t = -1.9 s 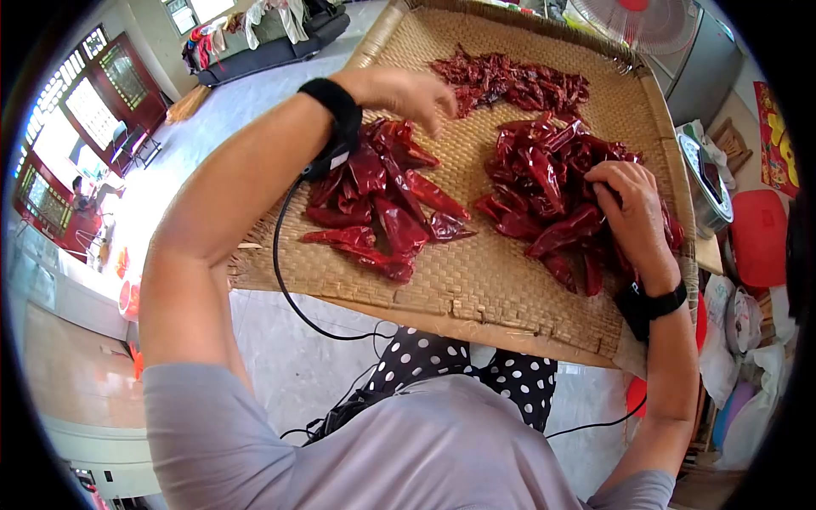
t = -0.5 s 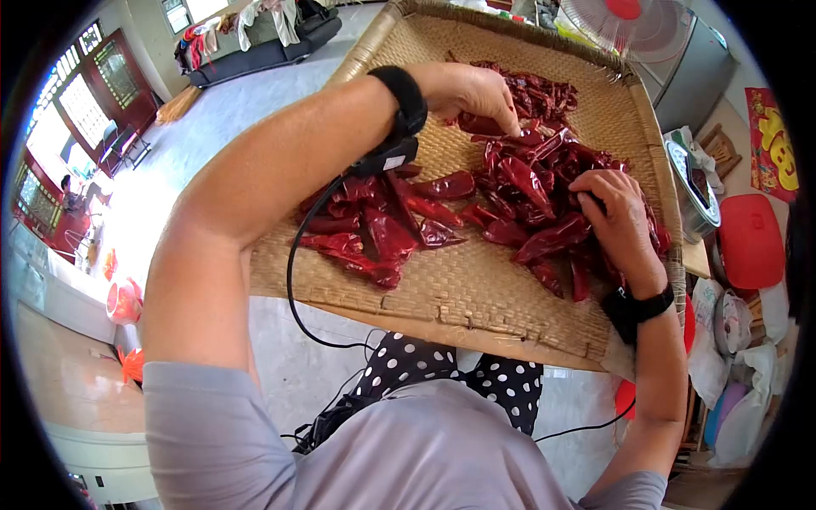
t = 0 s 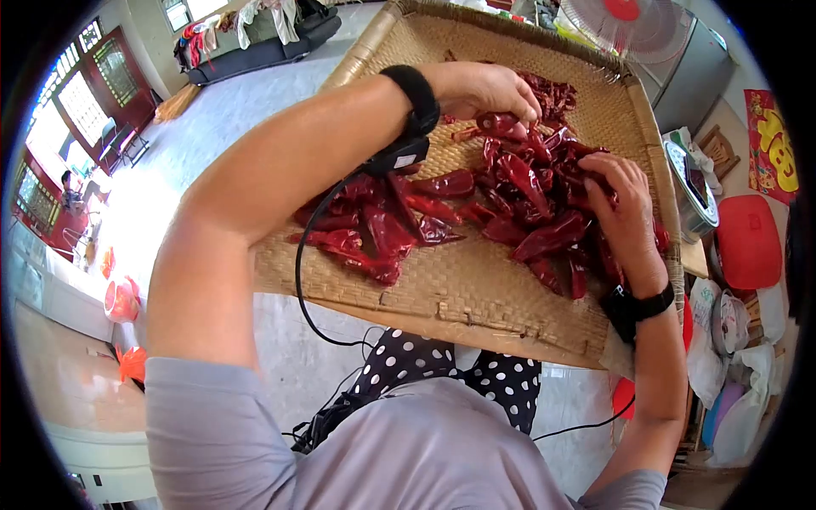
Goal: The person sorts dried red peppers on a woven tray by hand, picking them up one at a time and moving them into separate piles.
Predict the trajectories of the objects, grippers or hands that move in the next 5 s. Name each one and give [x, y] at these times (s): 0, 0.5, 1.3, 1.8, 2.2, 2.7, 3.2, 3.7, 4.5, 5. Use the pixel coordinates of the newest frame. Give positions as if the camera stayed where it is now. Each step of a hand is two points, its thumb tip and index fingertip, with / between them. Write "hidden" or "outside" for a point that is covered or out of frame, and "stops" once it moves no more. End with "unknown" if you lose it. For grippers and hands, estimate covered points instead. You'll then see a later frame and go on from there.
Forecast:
woven bamboo tray: [469, 181] [469, 181] [469, 181] [493, 173] [483, 164] [464, 177] [466, 158] [479, 160] stops
orange-tipped dried red pepper: [495, 125] [460, 140] [480, 139] stops
short glossy dried red pepper: [437, 231] [437, 231] [437, 231] [437, 231] [437, 231] [437, 231] [437, 231] [437, 231] [423, 237] [413, 240]
left hand: [536, 120]/[536, 118] [483, 150]/[475, 144] [420, 120]/[418, 74] [338, 127]/[334, 85] [346, 113]/[347, 98] [341, 133]/[327, 89] [336, 129]/[322, 99] [351, 251]/[366, 214] [434, 141]/[415, 158] [410, 234]/[411, 203]
right hand: [592, 183]/[586, 167] [590, 181]/[584, 166] [653, 223]/[658, 188] [681, 220]/[679, 200] [672, 223]/[675, 204] [673, 237]/[675, 216] [673, 233]/[674, 215] [539, 266]/[523, 249] [570, 168]/[579, 140] [589, 153]/[587, 142]

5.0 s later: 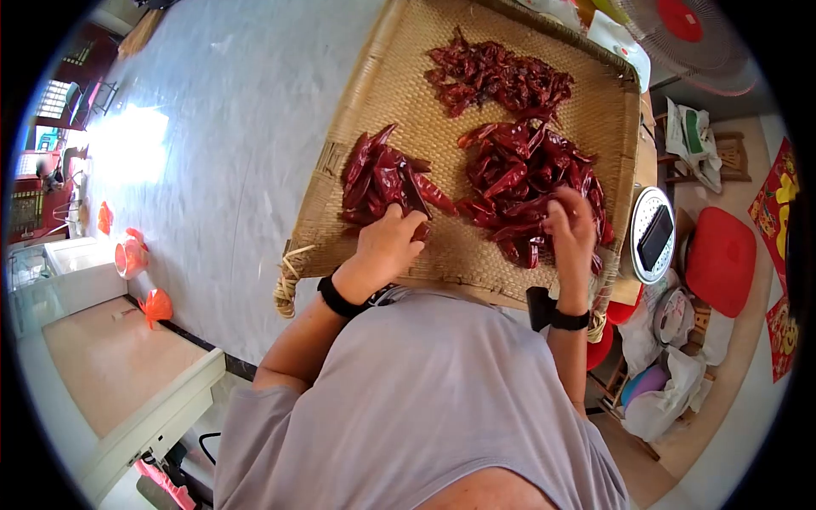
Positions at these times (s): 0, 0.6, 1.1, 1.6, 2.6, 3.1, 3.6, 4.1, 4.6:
long bright red dried pepper: [435, 194] [435, 194] [443, 197] [449, 209] hidden hidden hidden hidden hidden
left hand: [420, 245]/[421, 219] [425, 242]/[422, 230] [426, 206]/[435, 185] [430, 195]/[434, 193] [449, 194]/[462, 193] [371, 179]/[361, 148] [392, 187]/[391, 180] [404, 208]/[407, 190] [401, 200]/[395, 191]
right hand: [552, 205]/[556, 189] [435, 255]/[432, 215] [560, 205]/[584, 189] [483, 228]/[485, 206] [480, 228]/[481, 210] [564, 207]/[578, 190] [483, 215]/[488, 195] [534, 201]/[534, 187] [476, 224]/[477, 202]

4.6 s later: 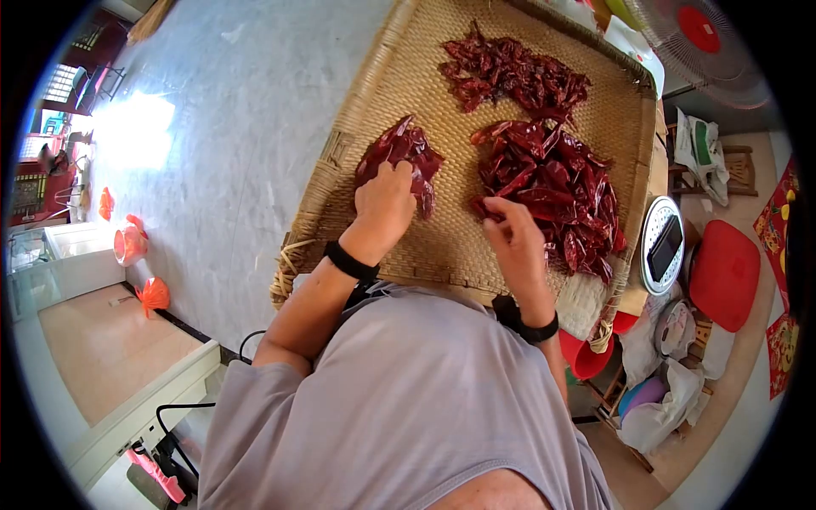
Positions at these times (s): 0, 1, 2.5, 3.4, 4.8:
long dried red pepper: hidden hidden [390, 136] [456, 180] hidden
left hand: [409, 195]/[403, 186] [421, 189]/[427, 173] [453, 210]/[456, 194] [430, 191]/[429, 184] [417, 164]/[416, 148]
right hand: [488, 225]/[490, 202] [602, 215]/[617, 204] [466, 234]/[479, 191] [567, 197]/[584, 172] [476, 212]/[478, 187]

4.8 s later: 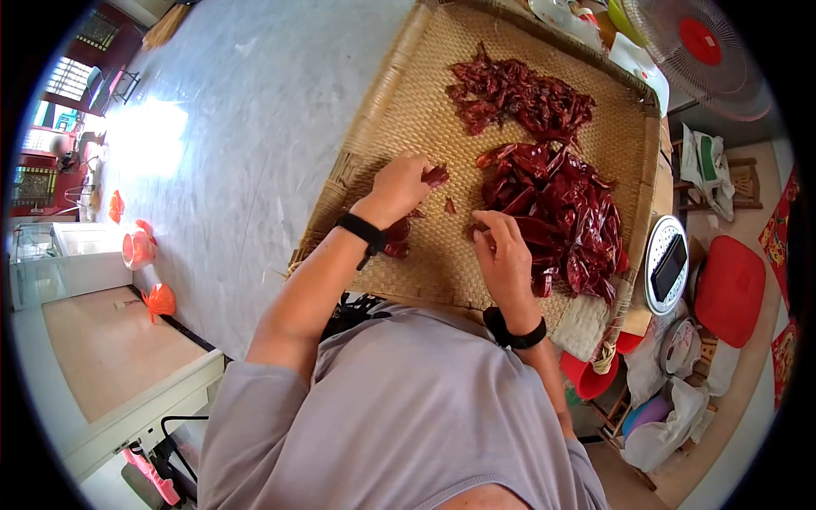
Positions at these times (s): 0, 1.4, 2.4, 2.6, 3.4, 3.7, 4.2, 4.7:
handful of dried red peppers: [396, 235] [398, 215] [466, 220] [476, 217] hidden hidden hidden hidden
oblong dried red pepper: hidden hidden hidden hidden [476, 215] [460, 213] [422, 173] [422, 173]
slim dried red pepper: hidden hidden hidden hidden hidden hidden [484, 219] [460, 227]
left hand: [424, 186]/[423, 171] [375, 246]/[381, 214] [455, 242]/[444, 228] [478, 245]/[472, 237] [465, 230]/[464, 212] [445, 220]/[453, 202] [455, 223]/[461, 200] [458, 217]/[459, 199]
right hand: [480, 236]/[482, 211] [434, 221]/[422, 199] [543, 181]/[551, 167] [557, 188]/[566, 172] [559, 248]/[560, 237] [553, 273]/[551, 263] [496, 259]/[498, 241] [492, 270]/[490, 248]

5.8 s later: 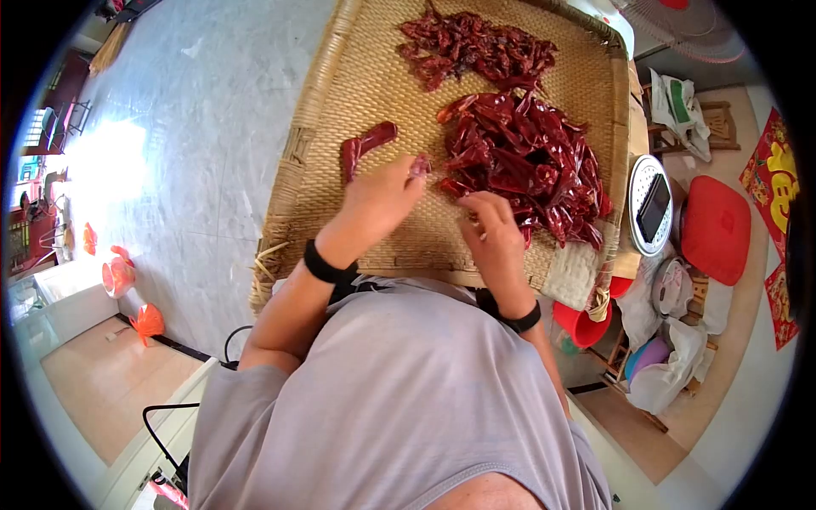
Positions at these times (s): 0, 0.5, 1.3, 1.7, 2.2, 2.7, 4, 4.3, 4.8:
shiny dried red pepper: [420, 167] [374, 164] [374, 164] [374, 164] hidden hidden hidden hidden hidden
broad dried red pepper: hidden hidden [458, 218] [443, 198] [362, 122] stops
pointed glossy dried red pepper: hidden hidden hidden hidden hidden [415, 150] [408, 127] stops
left hand: [420, 178]/[405, 169] [426, 197]/[422, 172] [369, 150]/[359, 126] [440, 191]/[427, 156] [410, 176]/[401, 147] [400, 147]/[397, 132] [354, 145]/[339, 136] [381, 165]/[370, 148] [400, 206]/[398, 198]
right hand: [464, 224]/[466, 201] [508, 212]/[505, 194] [475, 224]/[468, 210] [466, 216]/[467, 200] [479, 214]/[483, 195] [477, 197]/[480, 176] [415, 236]/[402, 208] [461, 200]/[463, 174] [428, 212]/[427, 196]

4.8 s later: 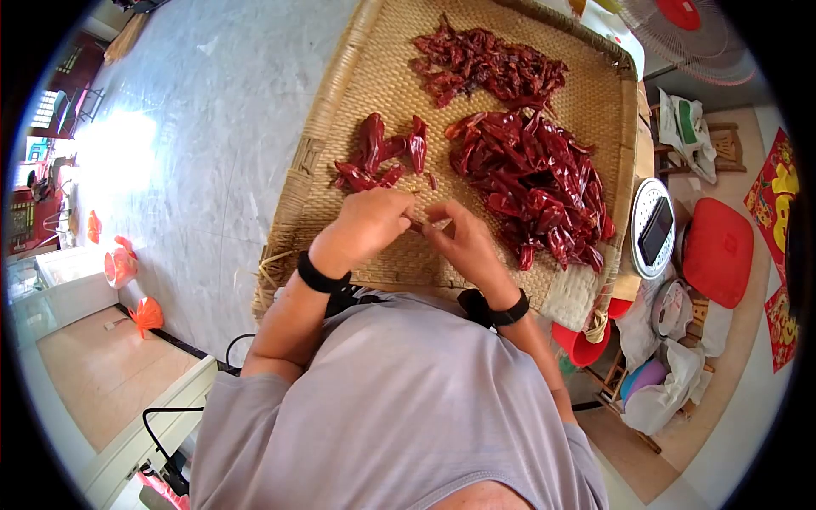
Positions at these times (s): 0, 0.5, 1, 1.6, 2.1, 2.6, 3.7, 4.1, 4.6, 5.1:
orange-tipped dried red pepper: [463, 125] [463, 125] [463, 125] [463, 125] [463, 125] [461, 140] [363, 122] [357, 124] [357, 124] hidden
large glossy dried red pepper: hidden hidden hidden hidden hidden hidden [493, 124] [486, 120] [436, 125] [353, 139]
left hand: [405, 222]/[403, 214] [384, 208]/[378, 195] [418, 193]/[416, 179] [347, 178]/[341, 152] [377, 185]/[373, 161] [387, 185]/[383, 166] [380, 150]/[370, 123] [381, 172]/[377, 156] [399, 176]/[388, 143] [358, 161]/[344, 135]
right hand: [432, 230]/[432, 214] [471, 182]/[468, 177] [436, 216]/[433, 192] [457, 191]/[454, 175] [461, 136]/[455, 111] [474, 138]/[468, 126] [426, 160]/[437, 122] [487, 132]/[498, 110] [428, 118]/[434, 105] [425, 140]/[432, 131]

